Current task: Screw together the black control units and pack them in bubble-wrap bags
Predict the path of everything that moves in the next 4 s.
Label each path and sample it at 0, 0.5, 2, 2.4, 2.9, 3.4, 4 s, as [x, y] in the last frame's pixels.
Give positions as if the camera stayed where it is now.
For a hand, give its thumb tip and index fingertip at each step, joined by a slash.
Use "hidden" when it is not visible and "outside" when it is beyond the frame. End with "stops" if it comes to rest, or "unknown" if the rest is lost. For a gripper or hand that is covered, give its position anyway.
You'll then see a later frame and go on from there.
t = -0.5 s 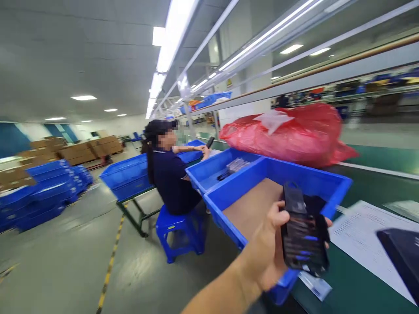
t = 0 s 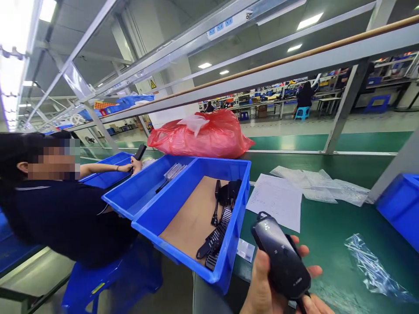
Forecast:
black control unit with cables: [280, 257] [274, 241] [286, 255] [287, 256] [282, 251] [271, 231] [385, 224]
blue craft knife: hidden hidden [317, 232] [317, 232] [329, 237] [377, 250] outside
bubble-wrap bag: [291, 178] [291, 178] [291, 178] [291, 178] [291, 178] [291, 178] [310, 176]
left hand: [259, 243]/[288, 236] [268, 231]/[277, 224] [283, 245]/[284, 233] [283, 247]/[283, 234] [266, 231]/[284, 233] [260, 216]/[276, 216] [328, 192]/[327, 194]

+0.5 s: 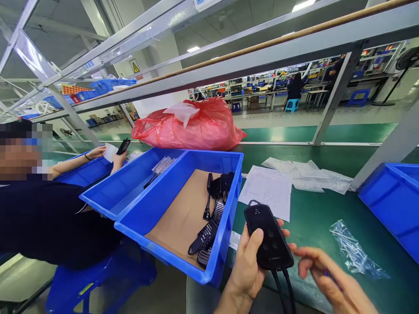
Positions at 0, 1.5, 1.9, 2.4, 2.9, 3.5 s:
black control unit with cables: [268, 236] [279, 250] [280, 252] [275, 246] [264, 225] [370, 213]
blue craft knife: hidden [314, 229] [314, 230] [329, 236] [371, 244] [411, 252]
bubble-wrap bag: [283, 168] [283, 168] [283, 168] [283, 168] [283, 168] [300, 168]
left hand: [262, 228]/[270, 219] [278, 241]/[277, 227] [278, 243]/[276, 228] [259, 227]/[277, 227] [252, 210]/[269, 210] [317, 183]/[316, 185]

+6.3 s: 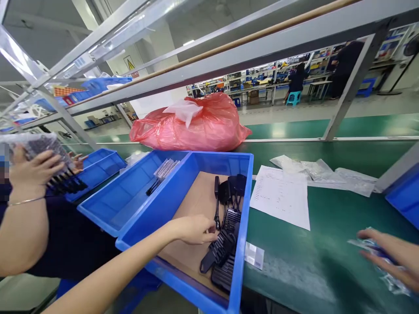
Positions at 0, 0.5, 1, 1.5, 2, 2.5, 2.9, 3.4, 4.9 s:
small sheet of labels: [254, 256] [254, 256] [256, 251] [241, 233] [245, 269] [220, 239] [209, 215] [198, 198] [184, 204]
left hand: [216, 236]/[211, 239] [213, 238]/[210, 239] [213, 223]/[211, 226] [273, 221]/[254, 225] [267, 258]/[235, 243] [240, 228]/[220, 224] [221, 203]/[210, 206] [205, 192]/[197, 196] [187, 189]/[199, 185]

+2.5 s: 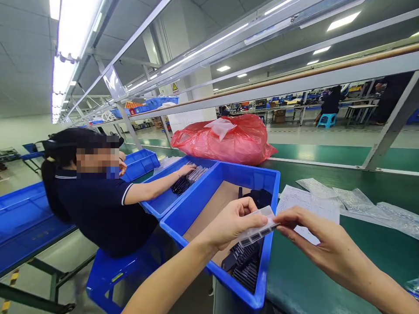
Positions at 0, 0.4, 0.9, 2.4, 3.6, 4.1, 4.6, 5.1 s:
small sheet of labels: [257, 227] [244, 209] [232, 195] [219, 200] hidden hidden hidden [238, 193]
black control unit with cables: hidden hidden hidden [234, 177] [231, 191] [231, 191] [240, 187] [323, 200]
small barcode sticker: hidden hidden hidden hidden [242, 208] [242, 211] [246, 205] [323, 208]
left hand: [275, 218]/[254, 218] [257, 201]/[243, 205] [242, 192]/[232, 196] [223, 189]/[233, 188] [233, 192]/[244, 213] [236, 193]/[244, 212] [242, 190]/[252, 188] [245, 184]/[235, 172]
right hand: [279, 227]/[273, 223] [267, 212]/[259, 210] [251, 198]/[246, 198] [242, 178]/[249, 150] [243, 211]/[252, 219] [246, 211]/[249, 220] [245, 203]/[249, 202] [322, 202]/[337, 216]

